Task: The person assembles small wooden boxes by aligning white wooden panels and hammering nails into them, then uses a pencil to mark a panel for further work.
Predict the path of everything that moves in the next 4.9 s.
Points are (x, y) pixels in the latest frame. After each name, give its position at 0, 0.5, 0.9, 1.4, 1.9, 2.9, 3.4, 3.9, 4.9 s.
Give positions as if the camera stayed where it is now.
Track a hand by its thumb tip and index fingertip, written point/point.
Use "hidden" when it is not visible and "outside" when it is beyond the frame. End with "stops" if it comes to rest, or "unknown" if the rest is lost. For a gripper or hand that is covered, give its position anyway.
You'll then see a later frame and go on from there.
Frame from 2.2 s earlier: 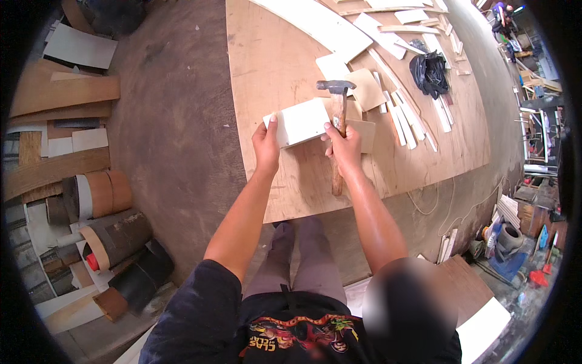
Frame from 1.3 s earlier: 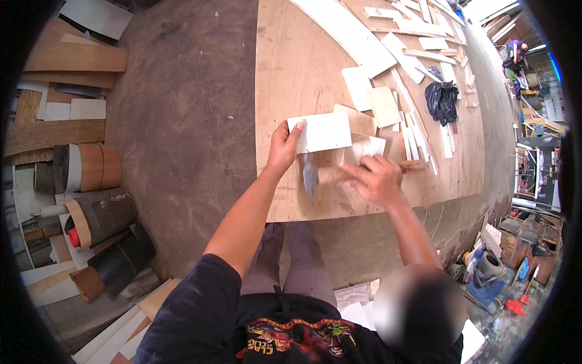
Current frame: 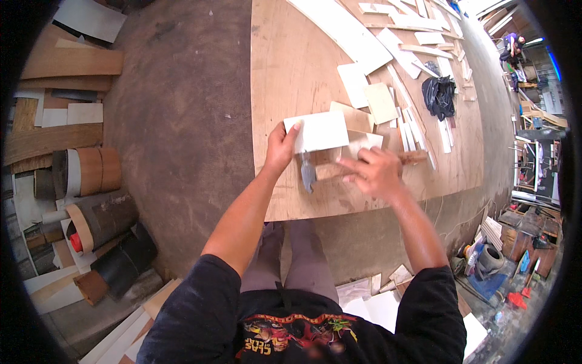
claw hammer with wooden handle: (344, 167) (348, 165) (341, 190) (338, 185) stops
nailed white wooden box assembly: (316, 132) (317, 129) (317, 132) (315, 130) (317, 130) (311, 133) (308, 128) (310, 130) (286, 137)
left hand: (297, 123)/(298, 125) (297, 121)/(299, 123) (294, 123)/(298, 125) (289, 122)/(296, 123) (295, 128)/(298, 123) (295, 114)/(295, 107) (294, 108)/(297, 112) (290, 121)/(285, 119) (283, 150)/(264, 147)
right hand: (347, 181)/(341, 162) (350, 178)/(345, 157) (341, 200)/(340, 184) (311, 162)/(316, 151) (306, 153)/(309, 153) (312, 152)/(315, 116) (312, 147)/(312, 111) (320, 149)/(335, 117) (306, 163)/(310, 149)

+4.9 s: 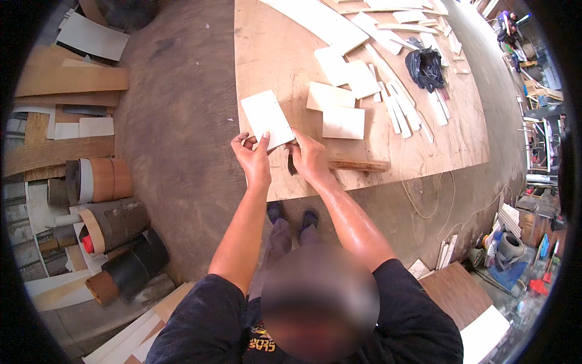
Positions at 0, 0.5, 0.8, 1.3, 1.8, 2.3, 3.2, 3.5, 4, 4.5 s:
claw hammer with wooden handle: (333, 165) (333, 165) (333, 165) (325, 167) (318, 137) (320, 139) (315, 142) (320, 145) (331, 162) (333, 160)
nailed white wooden box assembly: (267, 121) (267, 121) (270, 107) (274, 109) (274, 108) (274, 108) (275, 107) (275, 108) (277, 109) (278, 114)
left hand: (266, 133)/(249, 133) (241, 136)/(228, 134) (259, 105)/(252, 111) (268, 104)/(253, 97) (271, 106)/(258, 98) (272, 104)/(258, 97) (271, 104)/(258, 95) (271, 107)/(258, 98) (273, 107)/(259, 97) (268, 117)/(257, 105)
right hand: (289, 144)/(292, 129) (296, 122)/(286, 119) (302, 111)/(292, 109) (330, 172)/(334, 158) (327, 157)/(328, 132) (330, 157)/(328, 134) (327, 162)/(325, 141) (330, 163)/(329, 141) (340, 173)/(339, 156) (307, 128)/(311, 124)

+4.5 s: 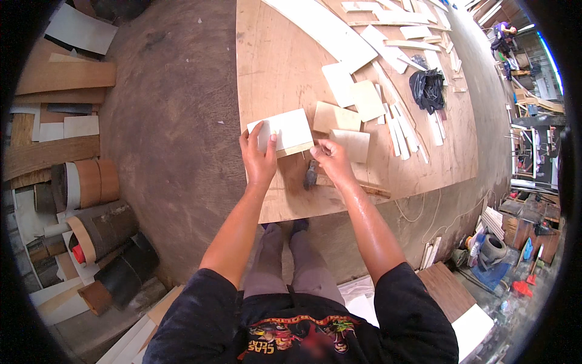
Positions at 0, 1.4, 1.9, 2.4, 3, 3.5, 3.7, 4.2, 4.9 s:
claw hammer with wooden handle: (338, 183) (338, 183) (338, 183) (338, 182) (351, 170) (337, 153) (336, 154) (333, 154) (331, 151)
nailed white wooden box assembly: (283, 134) (290, 148) (288, 144) (289, 147) (296, 144) stops
left hand: (272, 136)/(261, 123) (270, 122)/(270, 127) (270, 125)/(257, 121) (277, 125)/(268, 132) (281, 123)/(274, 128) stops
right hand: (311, 148)/(313, 142) (317, 143)/(318, 132) (306, 132)/(304, 134) (331, 185)/(337, 168) (351, 190)/(356, 169) (339, 175)/(344, 150) stops

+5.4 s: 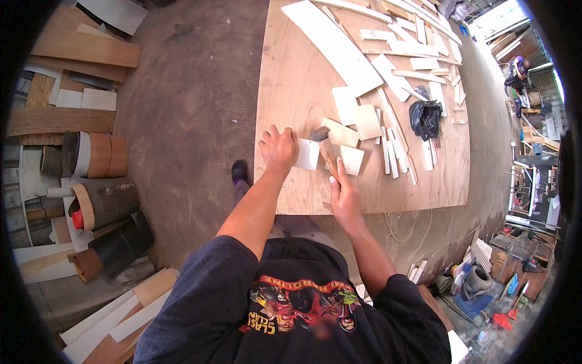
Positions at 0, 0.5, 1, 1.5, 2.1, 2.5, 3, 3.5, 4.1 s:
claw hammer with wooden handle: (329, 159) (327, 160) (333, 159) (348, 151) (344, 138) (350, 148) (352, 176) (357, 167) (357, 167)
nailed white wooden box assembly: (303, 153) (303, 152) (301, 152) (303, 141) (307, 146) (318, 169) (317, 214) (344, 238) (415, 221)
left hand: (293, 131)/(286, 135) (292, 131)/(286, 135) (292, 130)/(286, 134) (291, 126)/(289, 137) (295, 132)/(291, 140) (296, 134)/(296, 135) (295, 204)/(300, 187) (339, 225)/(345, 209) (385, 211)/(393, 195)
right hand: (332, 179)/(339, 158) (330, 181)/(336, 160) (338, 179)/(344, 159) (328, 158)/(338, 143) (332, 142)/(336, 137) (338, 171)/(343, 162) (331, 234)/(340, 222) (369, 249)/(376, 223) (424, 235)/(428, 221)

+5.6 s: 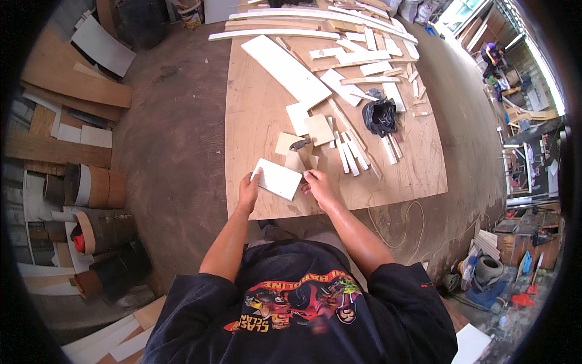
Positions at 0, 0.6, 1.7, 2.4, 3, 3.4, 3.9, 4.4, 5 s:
nailed white wooden box assembly: (276, 179) (266, 164) (267, 165) (267, 163) (266, 157) (267, 153) (267, 153) (268, 155) (270, 149)
small white wooden panel: (297, 118) (297, 118) (280, 128) (271, 139) (267, 132) (268, 127) (267, 127) (271, 132) (273, 128)
small tan plywood panel: (319, 129) (319, 126) (336, 125) stops
left hand: (258, 171)/(261, 176) (246, 156)/(248, 161) (248, 156)/(252, 154) (249, 148)/(253, 140) (248, 141)/(252, 134) (249, 138)/(253, 130) (250, 138)/(254, 131) (252, 142)/(256, 134) (255, 138)/(257, 132)
right hand: (304, 173)/(300, 176) (314, 141)/(318, 125) (284, 131)/(287, 122) (278, 146)/(278, 136) (275, 140)/(274, 129) (275, 137)/(274, 125) (274, 136)/(274, 126) (278, 141)/(279, 132) (278, 137)/(279, 128)

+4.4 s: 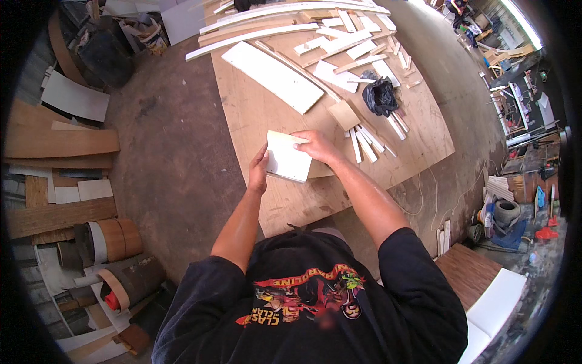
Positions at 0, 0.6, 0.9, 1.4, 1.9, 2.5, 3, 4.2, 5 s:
nailed white wooden box assembly: (287, 162) (286, 155) (285, 156) (276, 159) (276, 151) stops
small white wooden panel: (286, 139) (285, 135) (284, 132) (288, 132) (299, 166) (307, 198) (312, 194) stops
left hand: (267, 153)/(267, 144) (267, 148)/(266, 141) (267, 145)/(266, 141) (260, 143)/(257, 142) (278, 158)/(281, 164) (287, 194)/(285, 193) (294, 196)/(285, 192) (353, 162)/(346, 152) (366, 120)/(360, 119)
right hand: (295, 147)/(292, 136) (292, 141)/(289, 132) (290, 140)/(288, 132) (302, 145)/(294, 135) (308, 174)/(302, 168) (320, 209)/(315, 195) (322, 205)/(318, 189) (356, 161)/(355, 152) (363, 109)/(365, 111)

